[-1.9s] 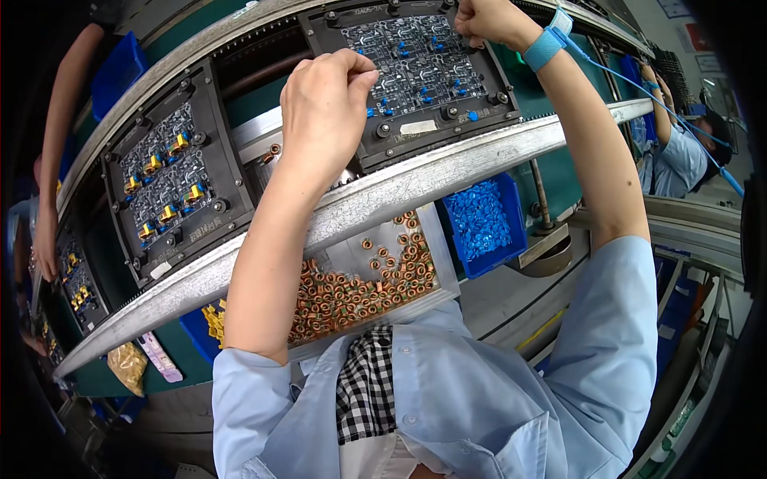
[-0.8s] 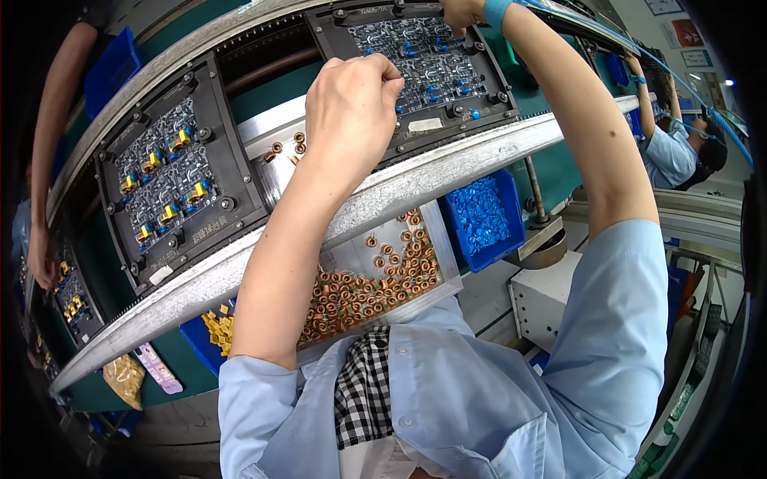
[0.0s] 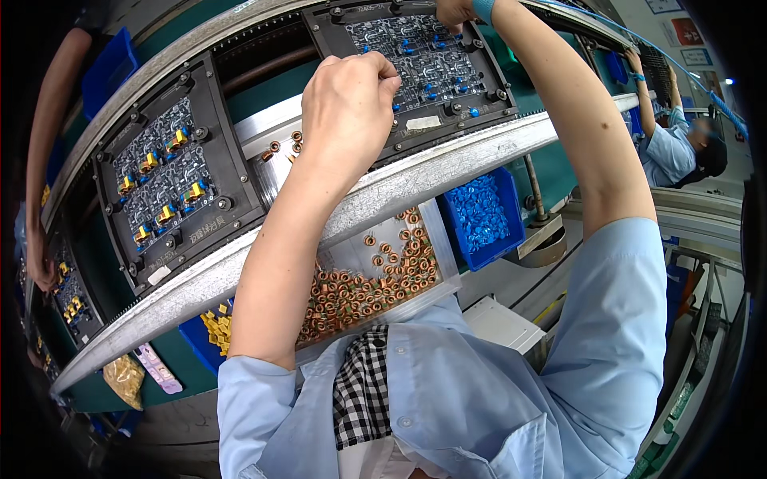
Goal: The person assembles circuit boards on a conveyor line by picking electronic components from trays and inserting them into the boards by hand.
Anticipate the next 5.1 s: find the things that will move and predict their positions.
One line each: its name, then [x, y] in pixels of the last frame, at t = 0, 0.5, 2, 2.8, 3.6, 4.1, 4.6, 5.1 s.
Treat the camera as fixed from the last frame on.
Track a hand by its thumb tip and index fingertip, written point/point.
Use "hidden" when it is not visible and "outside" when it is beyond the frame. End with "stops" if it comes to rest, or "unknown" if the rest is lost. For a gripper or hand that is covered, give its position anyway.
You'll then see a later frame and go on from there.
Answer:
left hand: [384, 84]/[384, 87] [386, 83]/[383, 87] [375, 76]/[372, 76] [373, 72]/[375, 63] [371, 40]/[369, 44] [352, 39]/[347, 43] [357, 40]/[350, 44] [371, 48]/[370, 48]
right hand: [452, 25]/[454, 21] [451, 26]/[452, 21] [450, 34]/[456, 33] [448, 35]/[450, 35] [471, 106]/[472, 103] [475, 94]/[475, 93] [484, 94]/[486, 94] [488, 96]/[487, 95]

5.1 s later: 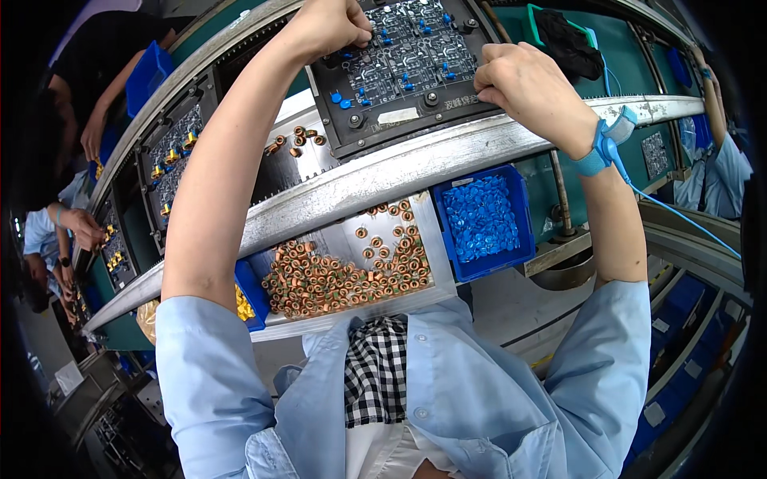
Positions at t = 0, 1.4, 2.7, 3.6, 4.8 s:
blue disc capacitor: [431, 103] [431, 103] hidden [419, 45] [500, 63]
blue disc capacitor: [337, 98] hidden [329, 71] [323, 68] hidden
left hand: [364, 42]/[364, 42] [329, 92]/[333, 84] [326, 80]/[333, 60] [322, 76]/[325, 59] [387, 24]/[380, 27]
right hand: [489, 84]/[488, 82] [511, 105]/[507, 97] [469, 93]/[466, 90] [471, 41]/[466, 35] [502, 73]/[501, 66]

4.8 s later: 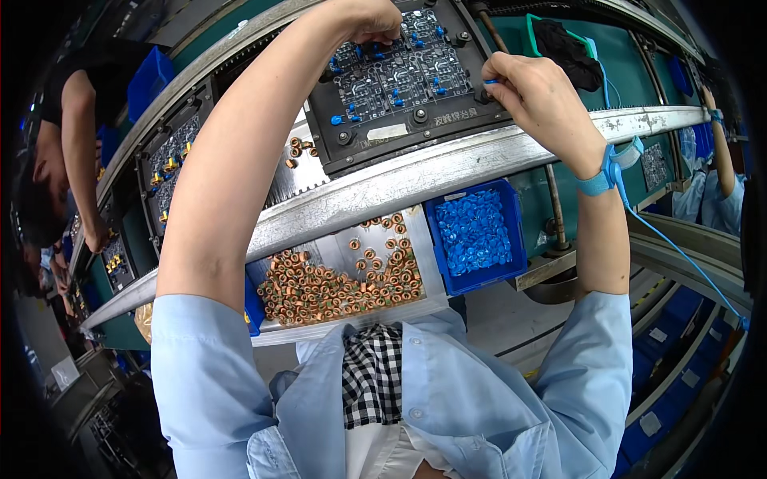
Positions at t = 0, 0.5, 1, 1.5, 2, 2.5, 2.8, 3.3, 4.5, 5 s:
blue disc capacitor: [490, 81] [488, 91] hidden hidden hidden hidden hidden hidden [461, 60] [461, 60]
blue disc capacitor: [337, 120] [337, 120] [337, 120] [337, 120] [349, 114] [356, 110] [357, 109] hidden hidden hidden
left hand: [386, 36]/[378, 39] [382, 36]/[376, 38] [389, 38]/[387, 34] [328, 111]/[330, 108] [342, 113]/[339, 112] [345, 107]/[342, 108] [342, 107]/[341, 109] [353, 106]/[345, 109] [382, 92]/[376, 91] [377, 93]/[370, 95]
right hand: [498, 88]/[496, 81] [500, 92]/[498, 89] [482, 65]/[483, 67] [472, 59]/[485, 59] [460, 51]/[471, 49] [466, 45]/[481, 42] [459, 51]/[477, 46] [474, 65]/[482, 61] [483, 221]/[484, 217] [483, 219]/[481, 215]

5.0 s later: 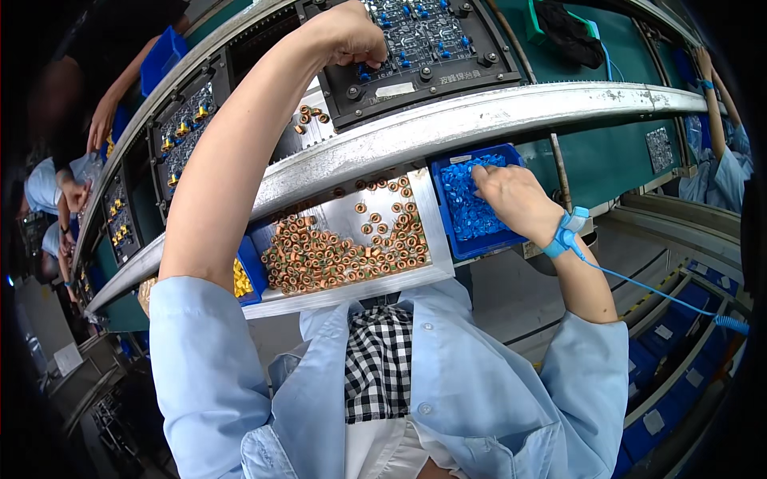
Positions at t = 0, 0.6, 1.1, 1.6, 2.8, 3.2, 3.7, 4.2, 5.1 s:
black carrier with circuit boards: [405, 31] [405, 31] [405, 31] [405, 31] [394, 33] [348, 44] [320, 63] stops
blue disc capacitor: hidden hidden [435, 51] hidden hidden [332, 79] stops
left hand: [382, 60]/[375, 62] [387, 60]/[385, 60] [391, 58]/[387, 59] [309, 44]/[308, 41] [346, 69]/[346, 69] [297, 78]/[292, 81] [250, 173]/[249, 169] [313, 203]/[308, 199] [329, 225]/[329, 212]
right hand: [489, 186]/[487, 183] [484, 174]/[485, 170] [440, 48]/[442, 50] [455, 29]/[462, 29] [434, 36]/[445, 35] [371, 243]/[369, 233] [369, 238]/[365, 228] [348, 197]/[348, 187] [356, 23]/[348, 11]

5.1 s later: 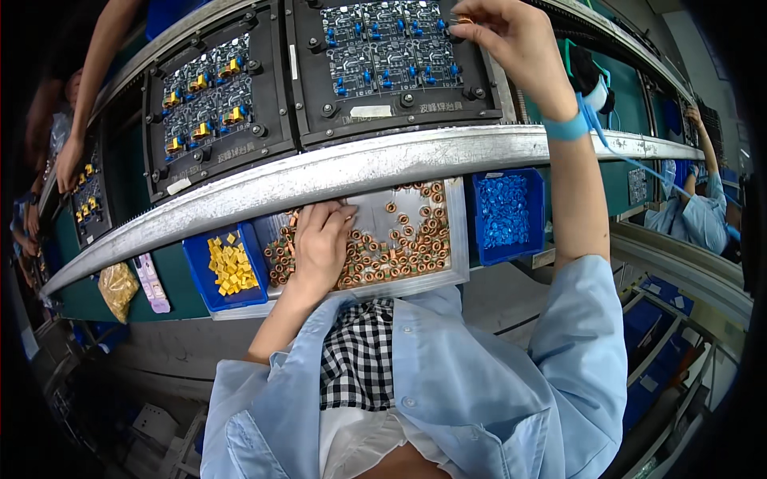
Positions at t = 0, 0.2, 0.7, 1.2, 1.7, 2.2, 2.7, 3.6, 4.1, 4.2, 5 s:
copper wire ring coil: [464, 22] [434, 7] [426, 21] [428, 22] stops
copper wire ring coil: hidden hidden hidden hidden hidden hidden hidden hidden [310, 121] [300, 97] [335, 23]
left hand: [348, 221]/[351, 207] [347, 228]/[350, 215] [341, 231]/[344, 218] [343, 230]/[345, 217] [343, 226]/[344, 215] [341, 226]/[342, 215] [340, 229]/[340, 216] [339, 229]/[341, 217] [318, 131]/[326, 102] [307, 111]/[315, 84] [333, 28]/[339, 21]
right hand: [456, 28]/[450, 13] [429, 17]/[420, 9] [433, 25]/[426, 20] [433, 27]/[431, 24] [429, 27]/[427, 24] [430, 30]/[424, 27] [429, 29]/[423, 27] [427, 34]/[424, 29] [444, 25]/[439, 15] [437, 57]/[432, 44] [407, 230]/[402, 221]

